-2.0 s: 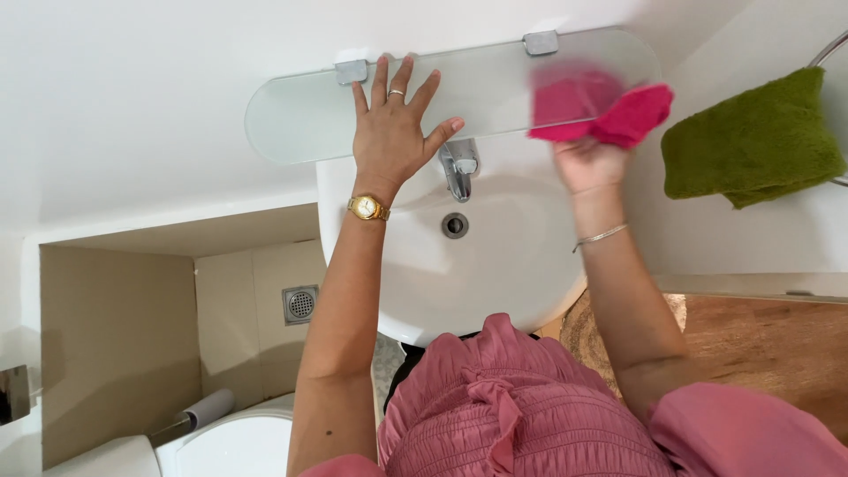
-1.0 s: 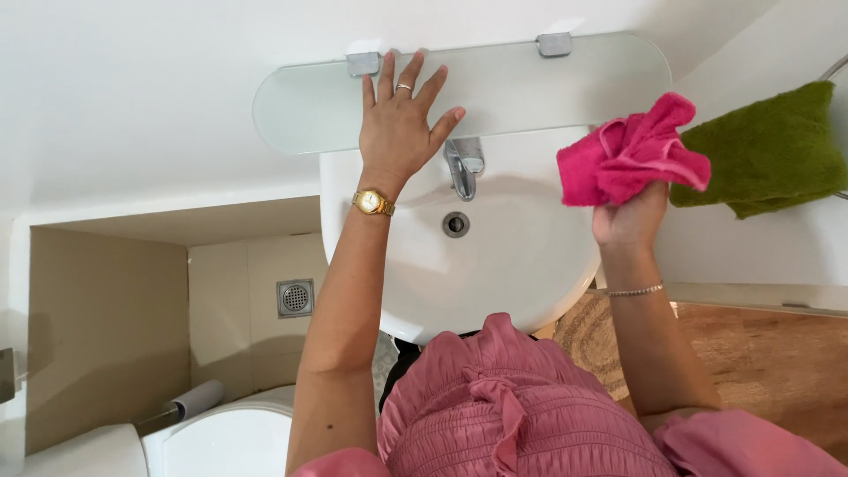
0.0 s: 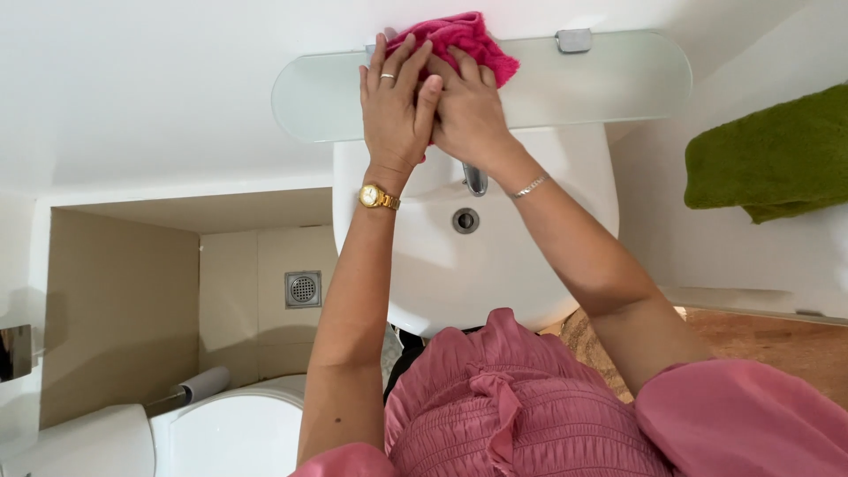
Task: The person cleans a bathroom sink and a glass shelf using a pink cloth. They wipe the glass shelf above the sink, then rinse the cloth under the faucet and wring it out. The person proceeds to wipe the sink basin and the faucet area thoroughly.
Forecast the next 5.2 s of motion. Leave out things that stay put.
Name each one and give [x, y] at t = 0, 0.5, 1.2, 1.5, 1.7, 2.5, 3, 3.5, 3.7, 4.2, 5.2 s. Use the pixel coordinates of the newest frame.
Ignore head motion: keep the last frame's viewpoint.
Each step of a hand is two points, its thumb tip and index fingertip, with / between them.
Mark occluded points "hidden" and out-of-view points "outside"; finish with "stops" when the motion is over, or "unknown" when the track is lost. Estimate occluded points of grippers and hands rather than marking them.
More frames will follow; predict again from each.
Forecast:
pink cloth: [453, 48] [664, 61] [411, 104] [523, 101] [629, 102] [506, 70] [552, 69] [638, 89] [544, 102] [532, 143] [450, 70]
left hand: [436, 79]/[432, 46] [489, 120]/[462, 68] [484, 110]/[456, 58] [482, 107]/[456, 60] [479, 105]/[453, 60] [452, 87]/[440, 35] [466, 96]/[443, 54] [472, 98]/[446, 61] [471, 95]/[448, 61] [463, 92]/[447, 63] [441, 80]/[431, 48]
right hand: [423, 104]/[418, 62] [665, 71]/[683, 46] [529, 80]/[485, 69] [576, 85]/[527, 67] [686, 90]/[661, 75] [467, 108]/[468, 80] [516, 99]/[520, 65] [678, 69]/[663, 59] [597, 92]/[577, 72] [586, 130]/[580, 124] [434, 107]/[431, 74]

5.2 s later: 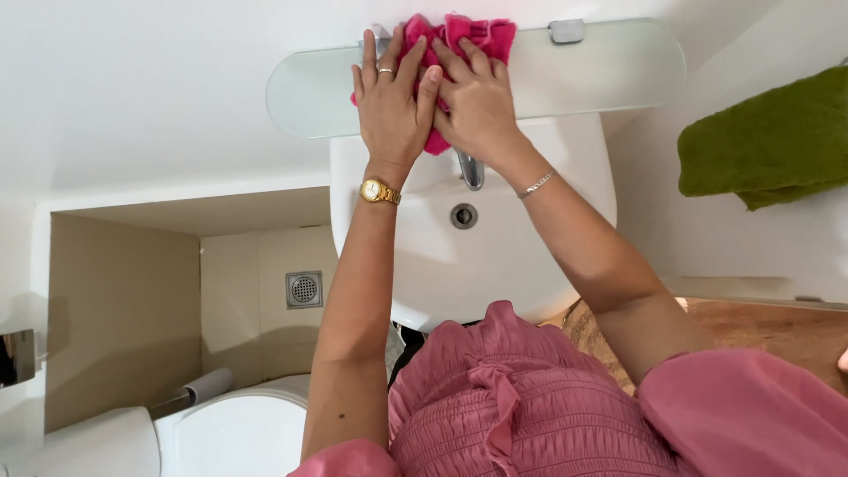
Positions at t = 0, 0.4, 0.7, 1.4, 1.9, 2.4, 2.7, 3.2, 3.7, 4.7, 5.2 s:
pink cloth: [444, 60] [620, 53] [544, 56] [622, 50] [499, 76] [623, 50] [649, 51] [532, 69] [496, 69] [483, 86] [313, 74]
left hand: [434, 69]/[424, 38] [445, 70]/[428, 44] [445, 69]/[432, 47] [435, 68]/[422, 53] [438, 66]/[426, 55] [439, 69]/[426, 59] [439, 68]/[425, 59] [451, 65]/[435, 46] [547, 85]/[524, 55] [513, 123]/[492, 95] [302, 82]/[287, 66]
right hand: [429, 98]/[425, 64] [606, 58]/[619, 30] [514, 74]/[530, 43] [603, 57]/[619, 31] [472, 103]/[476, 68] [614, 54]/[637, 22] [651, 55]/[680, 18] [509, 74]/[535, 32] [607, 31]/[596, 23] [579, 45]/[588, 30] [574, 50]/[588, 35]

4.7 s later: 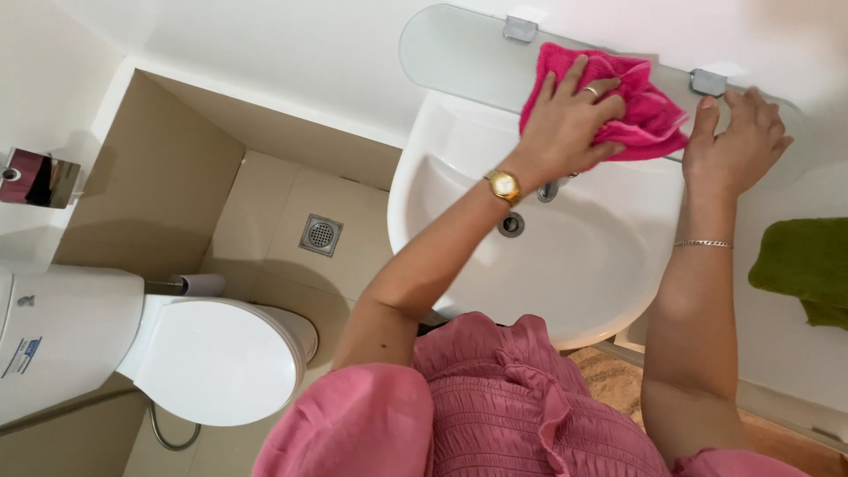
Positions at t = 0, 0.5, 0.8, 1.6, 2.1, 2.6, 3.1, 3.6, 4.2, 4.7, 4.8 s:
pink cloth: [610, 103] [457, 30] [441, 37] [591, 110] [447, 56] [619, 84] [588, 89] [752, 128] [620, 94] [763, 163] [757, 161]
left hand: [621, 149]/[614, 115] [443, 34]/[435, 14] [434, 49]/[419, 23] [606, 159]/[614, 112] [487, 64]/[469, 43] [639, 79]/[640, 38] [511, 43]/[509, 29] [513, 46]/[506, 30] stops
right hand: [713, 102]/[725, 93] [703, 107]/[721, 98] [701, 107]/[722, 97] [706, 108]/[723, 96] [704, 106]/[720, 97] [756, 104]/[754, 85] [540, 98]/[565, 65] [719, 108]/[741, 103] [587, 101]/[597, 77] [787, 138]/[819, 117] [790, 149]/[825, 135]

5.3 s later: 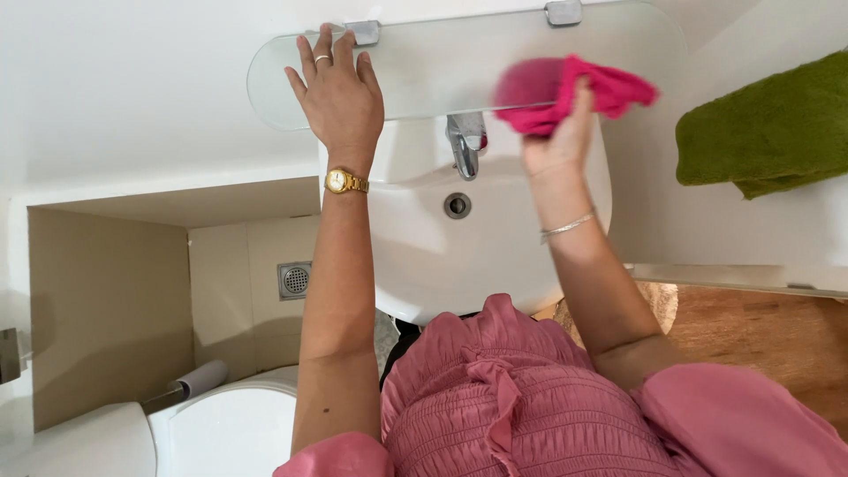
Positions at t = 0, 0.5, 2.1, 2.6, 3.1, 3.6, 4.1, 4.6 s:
pink cloth: [570, 93] [550, 132] [479, 56] [479, 56] [479, 56] [472, 53] [601, 39] [484, 55]
left hand: [359, 58]/[351, 37] [357, 59]/[351, 38] [357, 56]/[347, 33] [353, 59]/[343, 35] [348, 66]/[342, 57] [347, 68]/[338, 46] [345, 65]/[338, 47] [341, 71]/[338, 51]
right hand: [579, 79]/[565, 71] [583, 117]/[578, 94] unknown

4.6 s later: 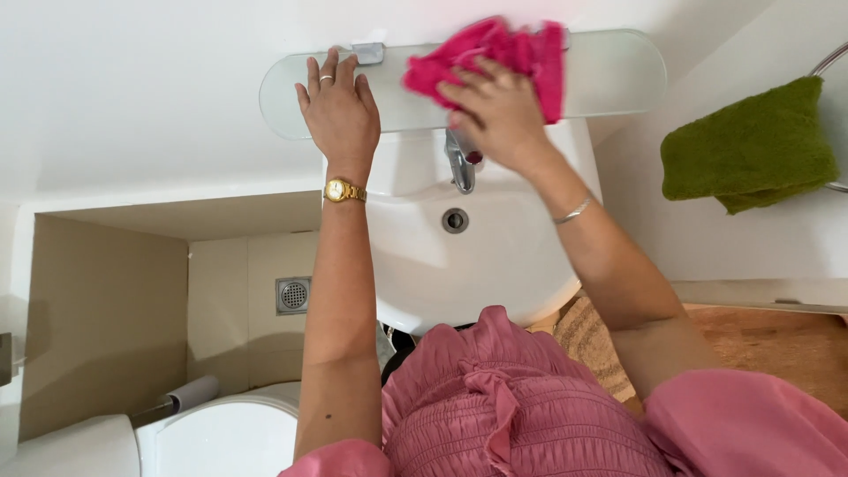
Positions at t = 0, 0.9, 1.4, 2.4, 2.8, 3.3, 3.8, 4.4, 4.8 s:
pink cloth: [490, 69] [610, 84] [505, 253] [464, 205] [468, 206] [457, 203] [454, 216] [461, 208] [460, 216]
chrome faucet lever: [461, 154] [476, 164] [467, 147] [455, 143] stops
left hand: [358, 78]/[355, 59] [476, 163]/[480, 140] [473, 143]/[471, 134] [441, 194]/[441, 175] [456, 194]/[451, 186] [431, 184]/[434, 182] [431, 187]/[446, 202] [448, 194]/[449, 205] [444, 200]/[444, 207]
right hand: [452, 114]/[443, 86] [575, 103]/[564, 89] [502, 202]/[492, 210] [458, 188]/[457, 187] [467, 182]/[465, 175] [462, 212]/[462, 196] [463, 214]/[455, 200] [458, 183]/[462, 188] [458, 184]/[459, 190]

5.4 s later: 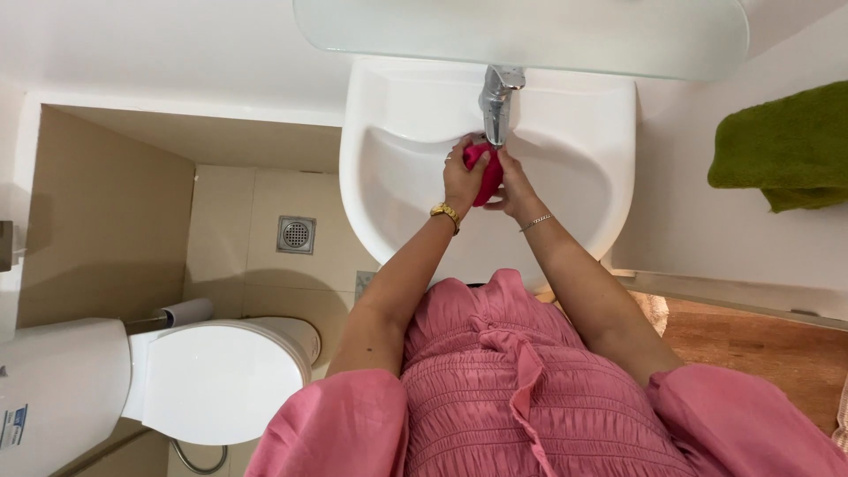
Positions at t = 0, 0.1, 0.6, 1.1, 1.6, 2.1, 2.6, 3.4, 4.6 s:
pink cloth: [485, 172] [487, 176] [482, 181] [490, 172] [479, 168] [472, 170] [492, 173] [481, 193] [480, 160]
left hand: [489, 151]/[472, 138] [493, 154]/[480, 143] [480, 153]/[481, 162] [482, 154]/[475, 139] [464, 131]/[469, 129] [454, 138]/[452, 141] [476, 135]/[474, 153] [487, 157]/[487, 169] [462, 138]/[465, 140]
right hand: [493, 135]/[504, 153] [490, 132]/[494, 154] [484, 144]/[483, 162] [504, 145]/[506, 153] [499, 172]/[496, 140] [513, 148]/[506, 150] [529, 151]/[524, 154] [494, 145]/[494, 157] [491, 159]/[501, 149]

